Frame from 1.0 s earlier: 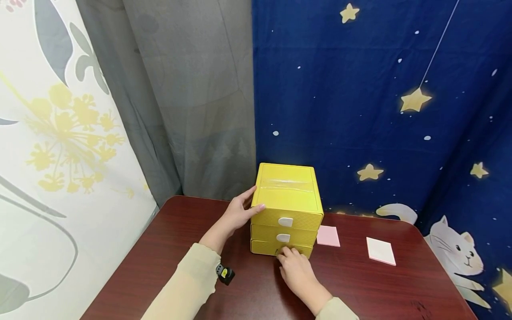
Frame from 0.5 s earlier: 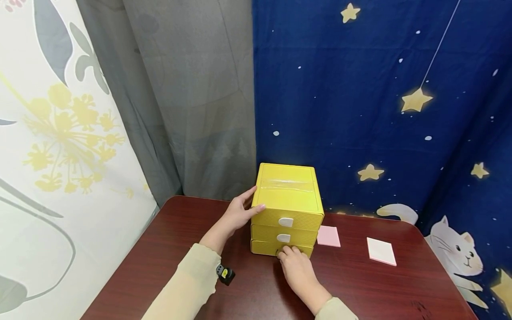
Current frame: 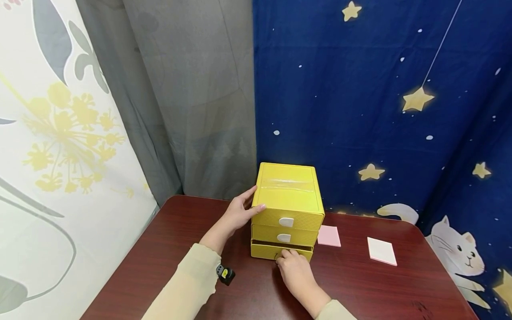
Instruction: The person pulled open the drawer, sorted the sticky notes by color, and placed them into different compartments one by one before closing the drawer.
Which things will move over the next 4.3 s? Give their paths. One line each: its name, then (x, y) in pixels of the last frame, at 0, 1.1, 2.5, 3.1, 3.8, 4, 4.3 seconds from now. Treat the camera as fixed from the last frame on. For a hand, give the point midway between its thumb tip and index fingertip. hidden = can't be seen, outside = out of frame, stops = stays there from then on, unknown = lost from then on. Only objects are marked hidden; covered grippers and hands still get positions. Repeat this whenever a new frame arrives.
yellow drawer with wire loop pull: (281, 250) (281, 254) (281, 264) stops
right hand: (275, 265) (274, 272) (274, 293) (273, 296) (276, 287) (283, 278) (291, 270)

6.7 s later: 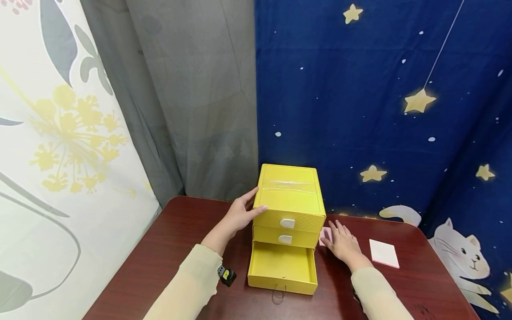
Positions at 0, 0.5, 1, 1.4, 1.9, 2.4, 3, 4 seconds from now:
right hand: (322, 231) (321, 233) (320, 233) (321, 235) (324, 240) (326, 235) (331, 232) (333, 248)

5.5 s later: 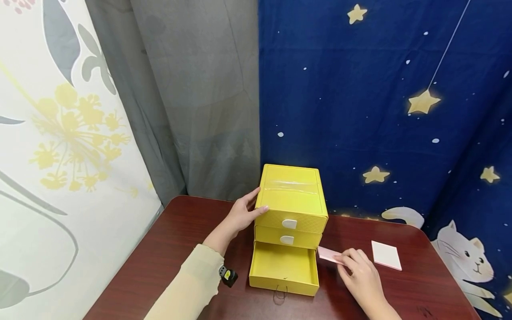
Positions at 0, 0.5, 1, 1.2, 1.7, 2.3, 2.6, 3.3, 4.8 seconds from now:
pink sticky note pad: (330, 255) (329, 258) (320, 262) (315, 263) (306, 263) (300, 262) (297, 260) (297, 259) (295, 263)
right hand: (333, 262) (331, 265) (323, 268) (317, 268) (307, 268) (301, 266) (299, 263) (297, 261) (294, 266)

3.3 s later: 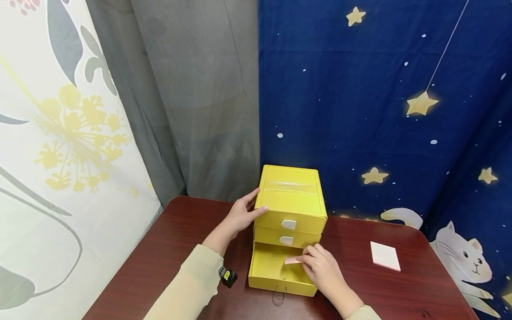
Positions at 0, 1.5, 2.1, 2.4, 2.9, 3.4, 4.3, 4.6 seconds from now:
right hand: (296, 262) (293, 267) (298, 265) (308, 265) (330, 253) (344, 247) (360, 244) (365, 244)

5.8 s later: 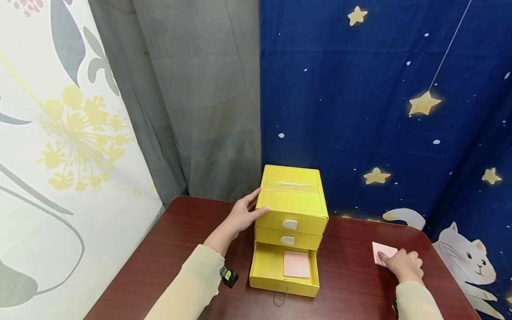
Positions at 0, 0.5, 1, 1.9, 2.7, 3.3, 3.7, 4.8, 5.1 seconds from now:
pale pink sticky note pad: (386, 255) (386, 255) (385, 257) (381, 251) (376, 248) (366, 245) (362, 244) (346, 246) (343, 248)
right hand: (388, 256) (383, 262) (384, 264) (387, 255) (381, 247) (369, 247) (364, 248) (349, 253) (347, 255)

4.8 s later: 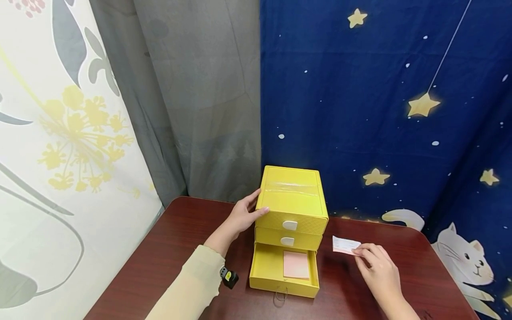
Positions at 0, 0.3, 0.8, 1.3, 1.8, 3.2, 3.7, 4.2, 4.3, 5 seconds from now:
pale pink sticky note pad: (346, 246) (343, 248) (335, 255) (331, 258) (323, 261) (299, 264) (295, 264) (287, 263) (286, 264) (279, 262)
right hand: (349, 253) (346, 256) (339, 263) (334, 267) (327, 270) (302, 271) (296, 269) (288, 269) (287, 268) (281, 267)

